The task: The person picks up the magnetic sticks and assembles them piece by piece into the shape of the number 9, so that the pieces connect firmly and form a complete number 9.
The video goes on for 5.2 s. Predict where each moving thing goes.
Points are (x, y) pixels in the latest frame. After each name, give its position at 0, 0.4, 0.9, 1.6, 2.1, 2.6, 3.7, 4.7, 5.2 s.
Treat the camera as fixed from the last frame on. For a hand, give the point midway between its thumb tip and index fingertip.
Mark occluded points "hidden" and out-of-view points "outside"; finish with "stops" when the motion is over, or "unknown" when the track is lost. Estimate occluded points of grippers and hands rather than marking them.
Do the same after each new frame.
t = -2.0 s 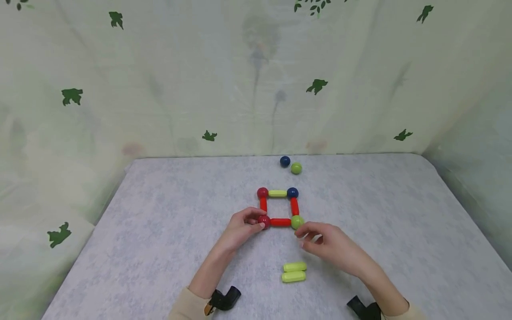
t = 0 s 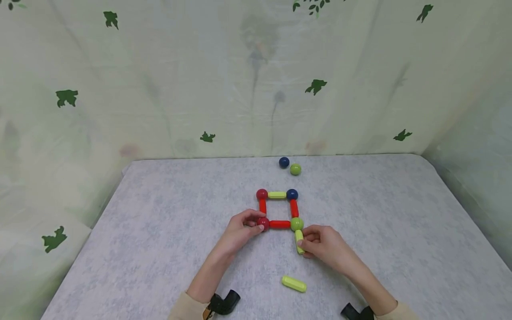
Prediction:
green magnetic ball: (295, 169) (295, 169) (295, 169) (295, 169) (295, 169) (303, 178) (312, 229) (302, 263) (301, 262)
right hand: (291, 240) (290, 239) (299, 228) (296, 174) (285, 170) (293, 177) (301, 227) (292, 260) (291, 259)

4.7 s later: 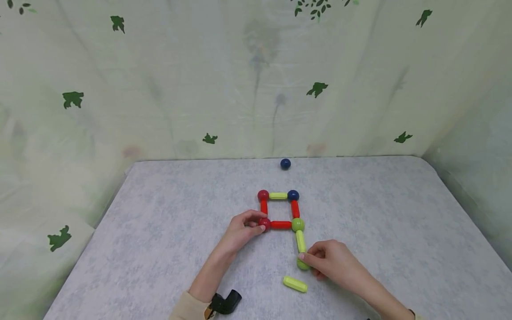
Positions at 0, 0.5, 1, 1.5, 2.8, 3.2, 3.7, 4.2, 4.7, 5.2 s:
light green magnetic stick: (295, 284) (295, 284) (295, 284) (295, 284) (282, 264) stops
left hand: (258, 221) (257, 221) (258, 220) (257, 220) (275, 267) (277, 262) (276, 262) (268, 233) (263, 184) (262, 172)

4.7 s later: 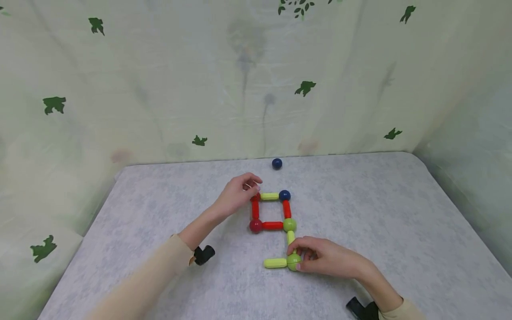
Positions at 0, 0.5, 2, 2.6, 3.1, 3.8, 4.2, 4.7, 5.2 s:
dark blue magnetic ball: (277, 164) (277, 164) (267, 165) (248, 175) (246, 206) (252, 261) (255, 262) stops
left hand: (253, 186) (253, 173) (265, 164) (246, 175) (245, 206) (250, 262) stops

